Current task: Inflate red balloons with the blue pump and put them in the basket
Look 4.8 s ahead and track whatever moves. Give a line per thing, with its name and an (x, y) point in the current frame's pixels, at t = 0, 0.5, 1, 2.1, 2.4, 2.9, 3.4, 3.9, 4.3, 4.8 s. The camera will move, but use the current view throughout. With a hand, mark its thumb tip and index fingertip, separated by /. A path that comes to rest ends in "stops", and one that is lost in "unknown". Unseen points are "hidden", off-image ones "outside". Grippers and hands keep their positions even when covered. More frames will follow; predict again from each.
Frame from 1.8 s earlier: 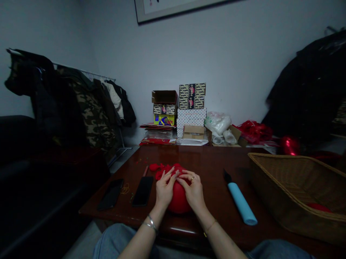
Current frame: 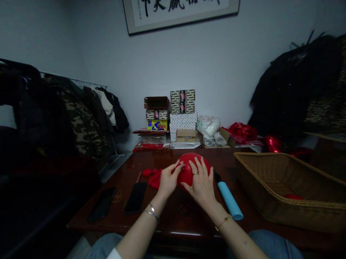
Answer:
large inflated red balloon: (192, 170) (196, 175) (199, 182) (225, 159) (236, 156) (256, 155) (272, 159) (281, 171) (290, 185) (290, 185)
left hand: (181, 166)/(184, 164) (185, 169)/(188, 167) (191, 169)/(195, 170) (224, 167)/(228, 163) (237, 168)/(242, 163) (258, 167)/(262, 162) (278, 169)/(280, 165) (268, 166)/(266, 154) (254, 166)/(252, 155) (232, 169)/(229, 156)
right hand: (186, 180)/(189, 162) (188, 172)/(186, 173) (202, 165)/(200, 167) (226, 172)/(238, 152) (240, 170)/(252, 151) (258, 169)/(275, 149) (275, 172)/(295, 154) (270, 173)/(295, 157) (262, 171)/(284, 156) (238, 172)/(252, 157)

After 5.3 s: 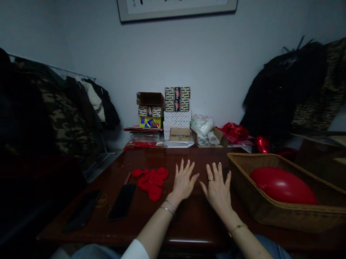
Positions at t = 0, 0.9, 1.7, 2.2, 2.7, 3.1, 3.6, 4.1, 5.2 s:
blue hand pump: (221, 200) (221, 200) (221, 200) (219, 197) (218, 197) (216, 196) (200, 192) (185, 203) (181, 204)
right hand: (203, 180)/(208, 166) (200, 188)/(204, 176) (209, 194)/(210, 181) (212, 196)/(213, 184) (216, 196)/(214, 185) (213, 196)/(214, 184) (200, 197)/(198, 180) (189, 209)/(180, 190) (184, 212)/(178, 191)

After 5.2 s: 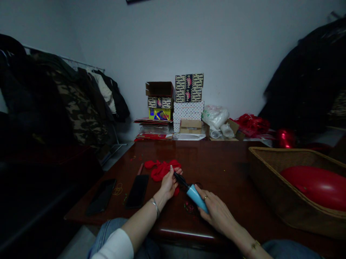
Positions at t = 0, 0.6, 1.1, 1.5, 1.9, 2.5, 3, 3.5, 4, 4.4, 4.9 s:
blue hand pump: (197, 198) (198, 197) (197, 197) (196, 197) (196, 198) (196, 197) (195, 198) (194, 197) (189, 197) (186, 197) (184, 195)
right hand: (203, 208)/(196, 185) (203, 206)/(196, 185) (203, 205)/(195, 185) (203, 205)/(194, 186) (203, 206)/(194, 186) (202, 205)/(194, 186) (201, 206)/(193, 186) (200, 207)/(193, 186) (196, 207)/(190, 187) (194, 209)/(188, 188) (190, 207)/(186, 185)

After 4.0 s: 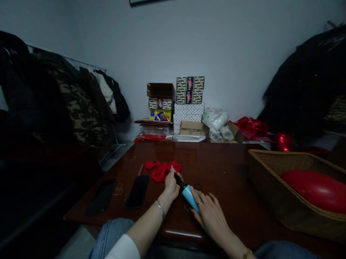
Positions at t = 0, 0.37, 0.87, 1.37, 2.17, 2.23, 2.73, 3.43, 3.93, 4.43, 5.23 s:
blue hand pump: (190, 198) (187, 197) (186, 196) (185, 197) (189, 202) (191, 205) (196, 210) (187, 198) (188, 202) (197, 214) (188, 203)
small red balloon: (167, 170) (163, 169) (163, 169) (161, 169) (159, 169) (158, 169) (161, 169) (162, 165) (159, 165) (157, 162) (160, 164)
right hand: (197, 208)/(191, 188) (195, 210)/(190, 189) (191, 208)/(187, 186) (193, 210)/(187, 188) (198, 216)/(190, 194) (201, 219)/(192, 196) (206, 224)/(196, 200) (195, 210)/(189, 189) (195, 215)/(188, 192) (207, 230)/(197, 203) (196, 214)/(189, 192)

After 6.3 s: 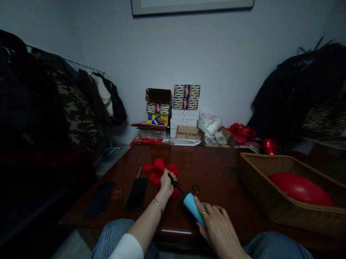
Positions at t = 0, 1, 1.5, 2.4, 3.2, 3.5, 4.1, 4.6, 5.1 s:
blue hand pump: (194, 208) (188, 202) (186, 199) (194, 210) (186, 199) (185, 199) (196, 214) (191, 205) (189, 201)
right hand: (204, 221)/(194, 199) (196, 212)/(190, 193) (193, 209)/(187, 190) (202, 223)/(194, 200) unknown

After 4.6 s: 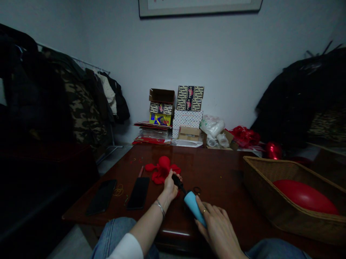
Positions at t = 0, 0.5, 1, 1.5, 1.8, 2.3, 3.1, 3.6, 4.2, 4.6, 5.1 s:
blue hand pump: (194, 206) (192, 202) (186, 201) (200, 218) (199, 216) (192, 208) (188, 202) (194, 210) (197, 212) (193, 204) (187, 199)
right hand: (202, 219)/(196, 198) (199, 212)/(194, 194) (194, 214)/(189, 194) (206, 233)/(202, 207) (206, 230)/(200, 206) (200, 220)/(194, 199) (195, 214)/(191, 195) (200, 224)/(196, 202) (203, 224)/(198, 202) (200, 215)/(194, 196) (194, 211)/(189, 191)

